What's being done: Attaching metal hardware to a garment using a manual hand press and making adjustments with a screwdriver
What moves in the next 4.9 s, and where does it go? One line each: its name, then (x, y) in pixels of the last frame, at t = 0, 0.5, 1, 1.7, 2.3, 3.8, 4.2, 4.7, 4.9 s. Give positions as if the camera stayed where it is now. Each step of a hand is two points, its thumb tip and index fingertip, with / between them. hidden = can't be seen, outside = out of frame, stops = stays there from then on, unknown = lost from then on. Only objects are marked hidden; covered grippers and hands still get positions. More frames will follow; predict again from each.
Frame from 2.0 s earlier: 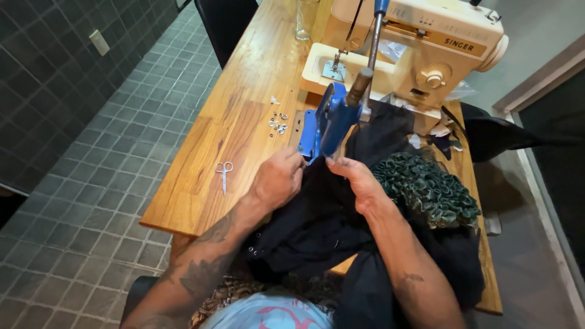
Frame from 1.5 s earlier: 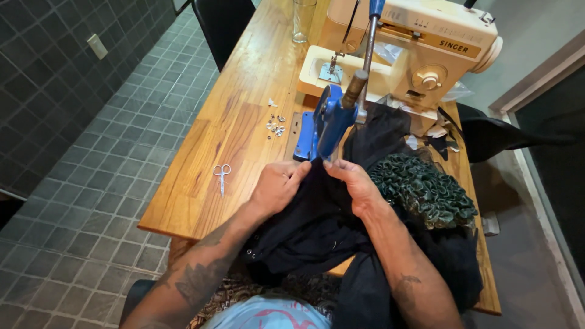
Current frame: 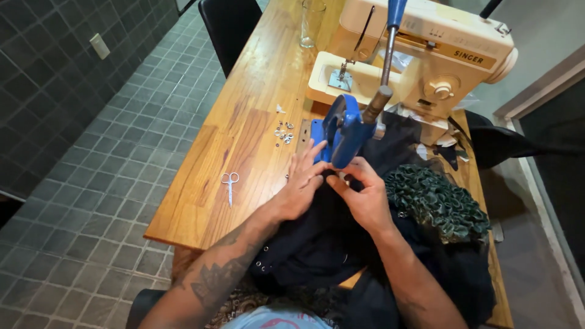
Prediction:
small silver scissors: (230, 185) (230, 185) (230, 185) (230, 185) hidden hidden (346, 194) (345, 186) (344, 186)
black garment: (322, 236) (319, 236) (320, 236) (334, 231) (317, 257) (328, 234) (316, 239) stops
left hand: (322, 178)/(338, 169) (319, 178)/(336, 169) (336, 169)/(341, 169) (340, 177)/(338, 171) (336, 179)/(335, 172) (334, 179)/(337, 176) (327, 176)/(336, 174) (333, 180)/(335, 173) (333, 180)/(334, 173)
right hand: (328, 179)/(332, 169) (327, 179)/(332, 168) (330, 181)/(336, 172) (255, 213)/(249, 205) (222, 196)/(222, 194) outside/(279, 316) (357, 197)/(336, 192) (358, 184)/(339, 180) (357, 183)/(338, 180)

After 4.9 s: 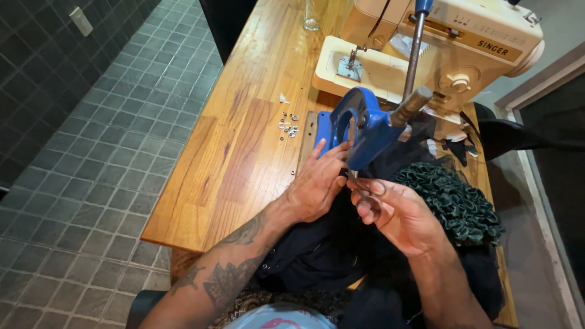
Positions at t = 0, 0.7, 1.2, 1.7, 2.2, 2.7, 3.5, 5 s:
small silver scissors: (359, 188) (357, 192) (359, 191) (359, 192) (350, 198) (353, 191) (214, 197) (220, 186)
black garment: (327, 247) (327, 248) (327, 248) (326, 249) (323, 249) (324, 251) (348, 229) (338, 246)
blue-handled press lever: (417, 42) (417, 42) (417, 42) (417, 42) (417, 42) (417, 42) hidden (432, 34)
right hand: (375, 186)/(353, 182) (367, 191)/(353, 184) (372, 189)/(352, 182) (372, 191)/(354, 182) (350, 209)/(348, 189) (361, 199)/(355, 184) (228, 217)/(223, 213) outside/(441, 5)

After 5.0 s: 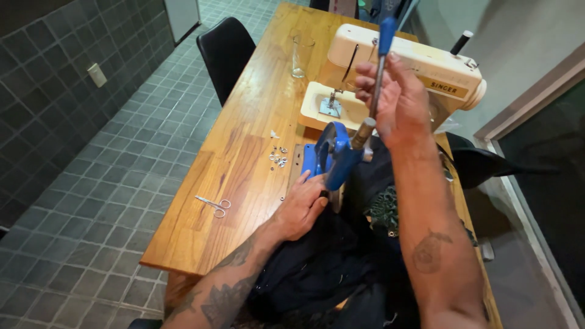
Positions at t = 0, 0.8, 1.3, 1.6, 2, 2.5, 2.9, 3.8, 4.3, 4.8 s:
blue-handled press lever: (379, 77) (409, 125) (431, 137) (425, 155) (432, 154) (432, 154) (437, 156) (444, 178) (432, 231) (433, 229)
left hand: (324, 197)/(330, 197) (323, 197)/(329, 195) (323, 198)/(328, 198) (324, 201)/(323, 185) (312, 217)/(310, 207) (325, 213)/(322, 213) (322, 207)/(318, 205) (325, 207)/(318, 194) (327, 209)/(322, 197) (334, 209)/(321, 197)
right hand: (391, 52)/(378, 57) (483, 125)/(430, 99) (526, 106)/(469, 112) (523, 131)/(465, 125) (525, 132)/(470, 123) (526, 129)/(471, 120) (527, 132)/(473, 123) (465, 177)/(436, 188) (471, 290)/(414, 250) (458, 271)/(408, 243)

